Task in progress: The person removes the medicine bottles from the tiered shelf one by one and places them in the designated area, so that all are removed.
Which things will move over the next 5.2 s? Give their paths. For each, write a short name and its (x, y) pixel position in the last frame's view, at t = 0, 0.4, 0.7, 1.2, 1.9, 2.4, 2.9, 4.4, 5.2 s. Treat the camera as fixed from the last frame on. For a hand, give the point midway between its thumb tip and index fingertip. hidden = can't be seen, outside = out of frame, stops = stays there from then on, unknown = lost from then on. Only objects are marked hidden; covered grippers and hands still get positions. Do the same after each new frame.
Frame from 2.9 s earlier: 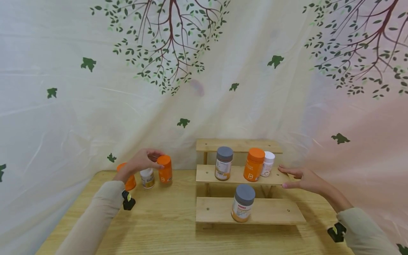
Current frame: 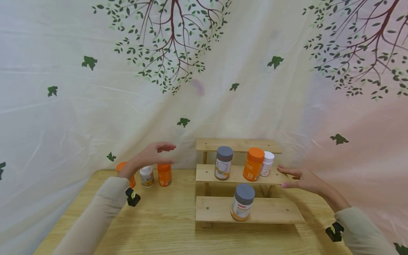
gray-capped medicine bottle: (224, 163) (224, 163) (224, 163) (224, 163) (223, 162) (223, 163) (219, 164) (152, 176) (126, 190)
left hand: (176, 154) (191, 155) (204, 156) (217, 157) (224, 153) (224, 153) (220, 155) (150, 167) (125, 181)

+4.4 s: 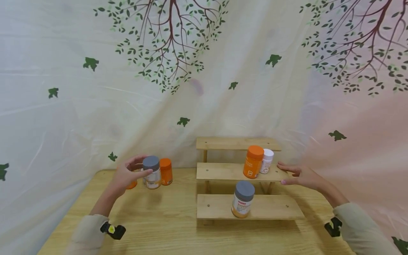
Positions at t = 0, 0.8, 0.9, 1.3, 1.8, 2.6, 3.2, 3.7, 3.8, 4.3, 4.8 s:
gray-capped medicine bottle: (152, 172) (127, 186) (126, 187) (120, 191) (118, 191) (120, 189) stops
left hand: (151, 164) (127, 177) (125, 178) (119, 181) (117, 181) (119, 178) (127, 157) (167, 145) (177, 145) (214, 148) (231, 149)

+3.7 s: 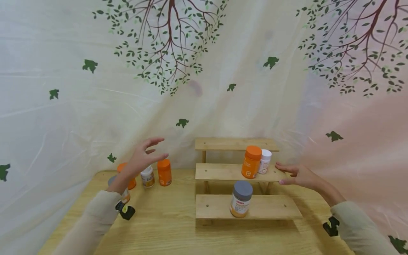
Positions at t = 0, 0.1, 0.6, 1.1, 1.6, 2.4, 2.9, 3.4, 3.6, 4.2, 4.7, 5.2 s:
large orange medicine bottle: (251, 162) (251, 162) (251, 162) (251, 162) (251, 162) (251, 163) (251, 162) (250, 162) (249, 162) (242, 163) (235, 165) (224, 166)
left hand: (166, 146) (176, 146) (213, 149) (230, 150) (243, 151) (252, 155) (252, 155) (251, 155) (250, 155) (244, 156) (236, 158) (225, 158)

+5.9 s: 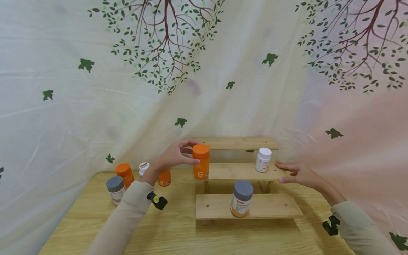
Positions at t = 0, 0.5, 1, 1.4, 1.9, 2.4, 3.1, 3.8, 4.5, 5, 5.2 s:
large orange medicine bottle: (201, 161) (184, 161) (172, 164) (162, 168) (154, 176) (150, 181) (148, 187) (146, 188) stops
left hand: (201, 154) (184, 154) (172, 157) (163, 161) (156, 169) (152, 175) (150, 180) (148, 182) (144, 181) (144, 179) (145, 177)

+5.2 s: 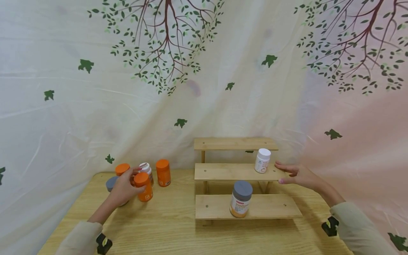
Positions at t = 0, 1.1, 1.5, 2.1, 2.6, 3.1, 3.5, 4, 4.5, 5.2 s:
left hand: (144, 178) (178, 155) (203, 152) (233, 150) (246, 151) (255, 152) (258, 152) (262, 152) (263, 153) (260, 157)

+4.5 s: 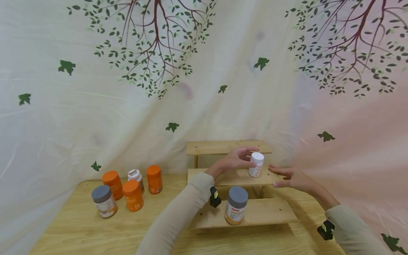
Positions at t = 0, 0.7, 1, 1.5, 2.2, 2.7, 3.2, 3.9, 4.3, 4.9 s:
small white medicine bottle: (256, 165) (252, 167) (248, 167) (238, 169) (217, 169) (194, 169) (175, 173) (159, 183) (156, 188) (155, 191)
left hand: (258, 157) (255, 161) (251, 161) (240, 162) (219, 162) (196, 163) (177, 168) (161, 178) (157, 183) (156, 187)

